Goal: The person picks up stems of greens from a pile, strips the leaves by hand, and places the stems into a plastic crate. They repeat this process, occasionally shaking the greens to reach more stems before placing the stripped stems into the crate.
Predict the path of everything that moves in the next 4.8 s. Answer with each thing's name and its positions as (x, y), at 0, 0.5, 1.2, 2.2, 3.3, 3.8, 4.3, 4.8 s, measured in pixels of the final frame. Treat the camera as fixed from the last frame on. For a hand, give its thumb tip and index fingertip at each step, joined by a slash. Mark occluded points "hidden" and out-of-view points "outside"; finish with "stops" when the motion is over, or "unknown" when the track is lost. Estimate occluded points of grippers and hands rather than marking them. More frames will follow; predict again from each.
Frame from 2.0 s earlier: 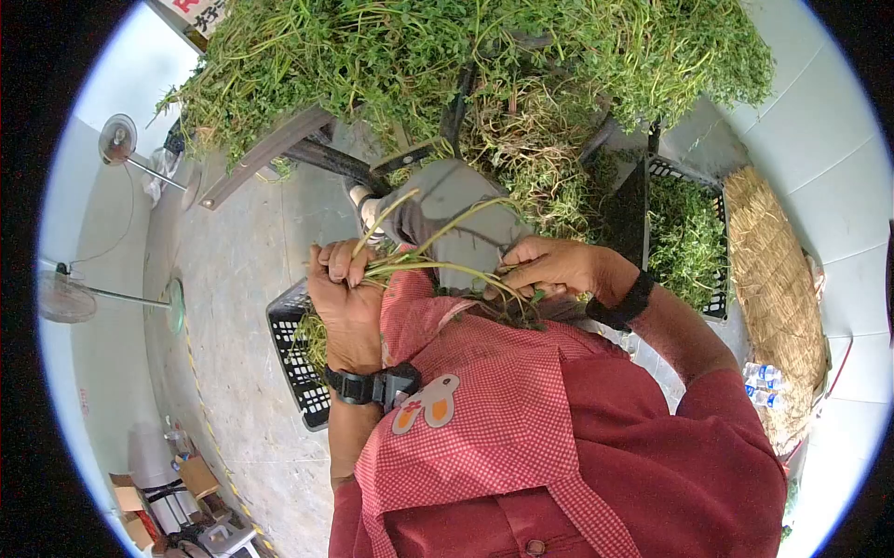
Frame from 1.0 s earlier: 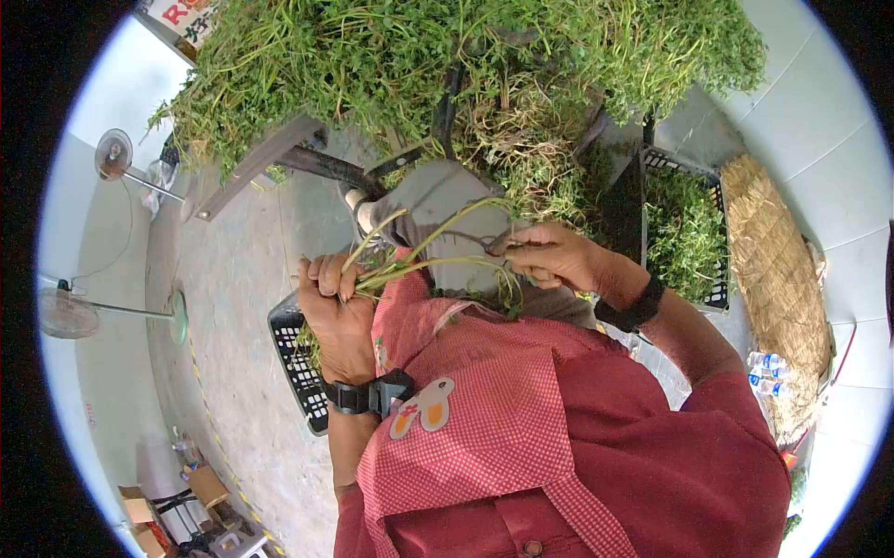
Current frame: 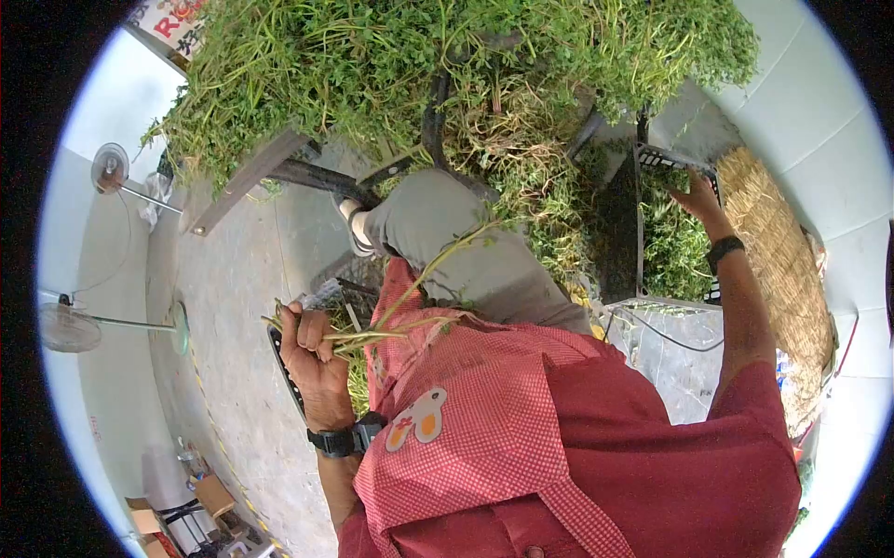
bunch of green stems: (352, 335) (333, 365) (309, 353) (305, 356) (338, 327) (354, 331) (349, 327) (348, 328)
left hand: (277, 310)/(293, 312) (253, 337)/(277, 356) (258, 334)/(262, 322) (249, 330)/(259, 319) (287, 297)/(338, 274) (371, 336)/(363, 284) (345, 319)/(361, 285) (308, 299)/(319, 290)
right hand: (668, 184)/(681, 164) (464, 248)/(446, 241) (459, 300)/(463, 280) (471, 317)/(464, 305) (338, 333)/(326, 305) (359, 314)/(372, 292) (374, 247)/(387, 260) (691, 144)/(688, 133)

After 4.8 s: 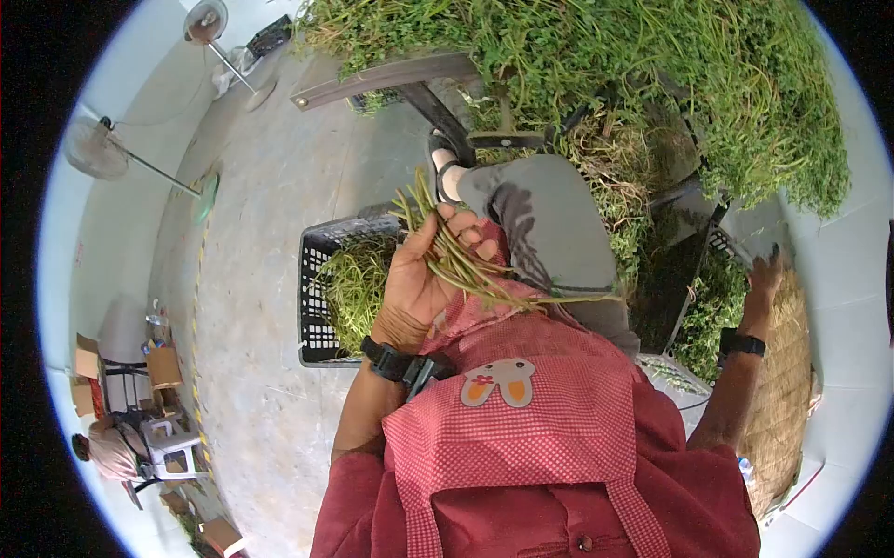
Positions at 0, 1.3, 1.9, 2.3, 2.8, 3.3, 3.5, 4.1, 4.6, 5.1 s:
bunch of green stems: (455, 262) (478, 272) (430, 270) (417, 272) (428, 284) (428, 276) (438, 268) (426, 278) stops
left hand: (425, 216)/(447, 212) (451, 216)/(477, 221) (377, 193)/(392, 244) (362, 199)/(381, 253) (357, 220)/(388, 284) (374, 214)/(407, 283) (393, 208)/(429, 277) (376, 211)/(393, 269) stops
right hand: (766, 247)/(766, 237) (491, 112)/(484, 127) (538, 281)/(517, 263) (512, 313)/(500, 302) (520, 249)/(511, 260) (497, 298)/(490, 283) (518, 271)/(517, 259) (623, 196)/(611, 204) (530, 269)/(510, 267) (562, 222)/(553, 237)

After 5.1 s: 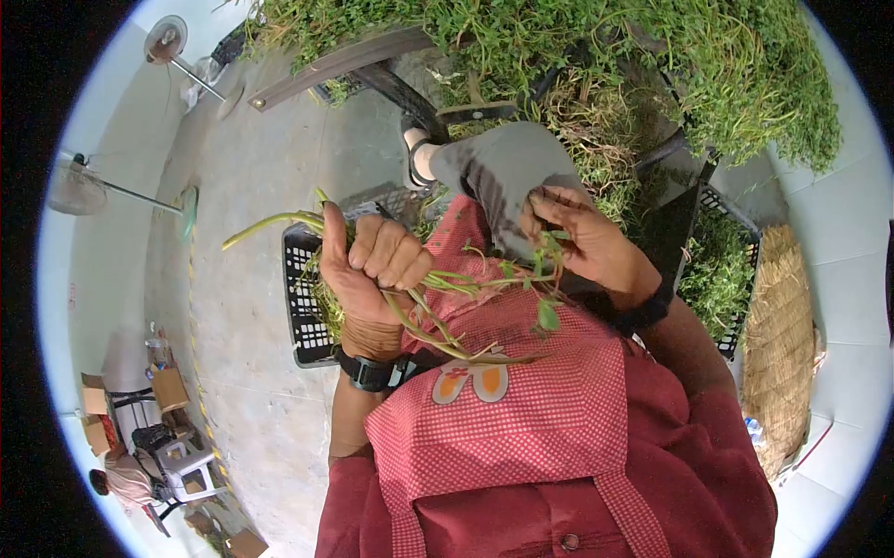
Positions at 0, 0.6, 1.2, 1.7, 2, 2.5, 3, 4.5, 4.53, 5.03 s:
bunch of green stems: (398, 275) (392, 264) (389, 271) (390, 272) (392, 270) (379, 268) (398, 275) (383, 265) (378, 258) (329, 251)
left hand: (325, 204)/(354, 268) (345, 191)/(361, 254) (322, 202)/(351, 264) (323, 202)/(353, 265) (319, 202)/(351, 265) (298, 204)/(335, 265) (322, 203)/(361, 269) (317, 208)/(338, 240) (312, 209)/(335, 236) (281, 220)/(306, 215)
right hand: (537, 193)/(530, 210) (522, 269)/(493, 253) (554, 196)/(546, 205) (513, 277)/(505, 240) (521, 278)/(515, 253) (509, 277)/(517, 263) (543, 182)/(541, 204) (731, 247)/(738, 241) (737, 253)/(744, 247) (709, 258)/(705, 258)

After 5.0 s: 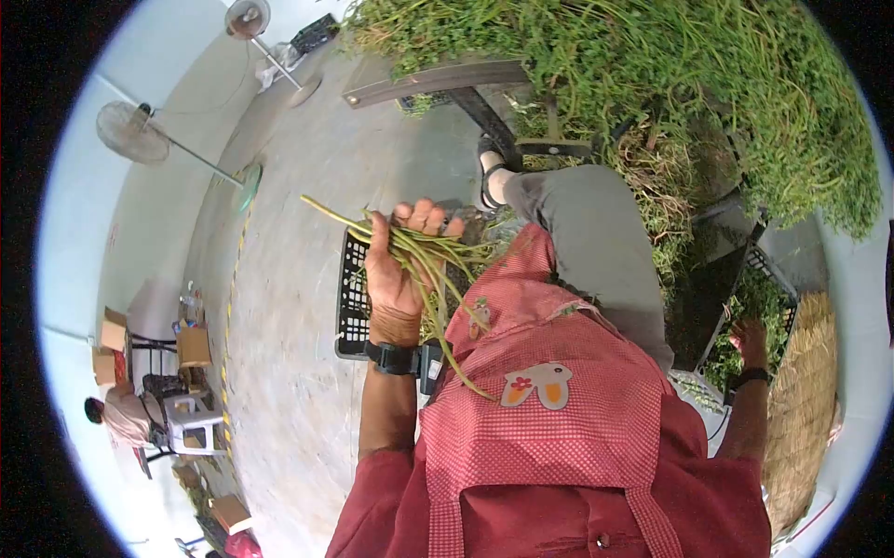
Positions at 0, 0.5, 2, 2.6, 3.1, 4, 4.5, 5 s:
bunch of green stems: (416, 251) (463, 227) (424, 232) (399, 241) (379, 244) hidden hidden hidden
left hand: (374, 213)/(402, 214) (444, 188)/(484, 182) (441, 207)/(450, 191) (375, 204)/(405, 178) (391, 221)/(403, 196) (386, 244)/(390, 238) (506, 279)/(510, 270) (504, 279)/(508, 274)
right hand: (747, 317)/(744, 317) (538, 265)/(545, 248) (719, 300)/(718, 299) (717, 310)/(715, 316) (691, 318)/(690, 322) (724, 187)/(715, 196) outside outside

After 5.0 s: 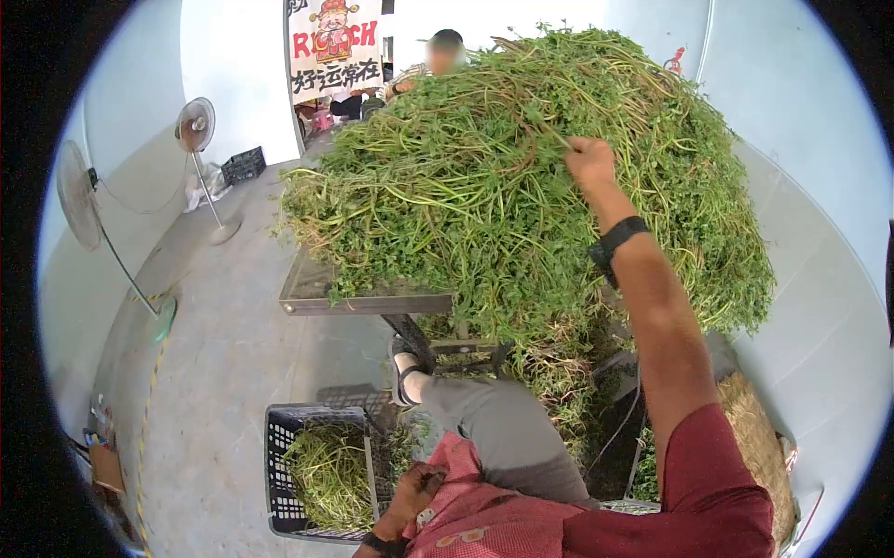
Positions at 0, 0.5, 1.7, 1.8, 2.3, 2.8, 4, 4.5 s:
forked leafy green stem: (553, 131) (629, 224) (483, 419) (478, 431) (497, 467) (500, 472) (503, 483) (497, 475)
left hand: (441, 479)/(443, 474) (444, 478)/(447, 475) (480, 418)/(485, 397) (476, 422)/(487, 411) (494, 451)/(507, 437) (499, 453)/(509, 448) (507, 460)/(513, 458) (504, 461)/(508, 463)
right hand: (568, 153)/(565, 139) (643, 253)/(647, 233) (527, 446)/(519, 430) (524, 458)/(515, 440) (522, 463)/(513, 454) (514, 468)/(508, 466) (513, 478)/(503, 479) (517, 449)/(520, 446)

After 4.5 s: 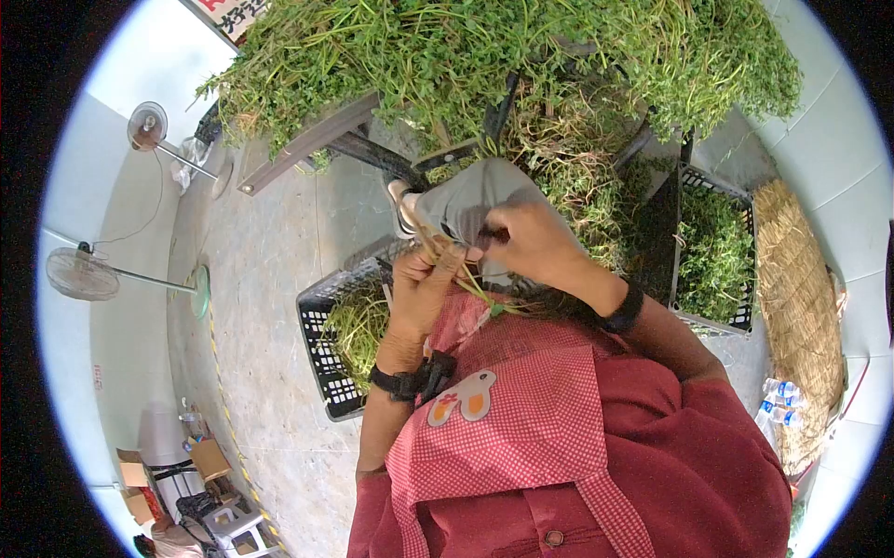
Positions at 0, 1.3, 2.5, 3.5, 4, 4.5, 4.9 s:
forked leafy green stem: (464, 276) (446, 278) (440, 270) (453, 267) (437, 255) (416, 241) (413, 235)
left hand: (458, 252)/(470, 256) (428, 229)/(449, 232) (404, 231)/(412, 205) (445, 250)/(461, 240) (425, 240)/(441, 233) (417, 229)/(429, 217) (400, 229)/(414, 217)
right hand: (486, 239)/(495, 236) (486, 279)/(485, 284) (498, 261)/(499, 268) (501, 266)/(506, 268) (562, 183)/(557, 185) (483, 256)/(476, 265) (495, 282)/(494, 294)

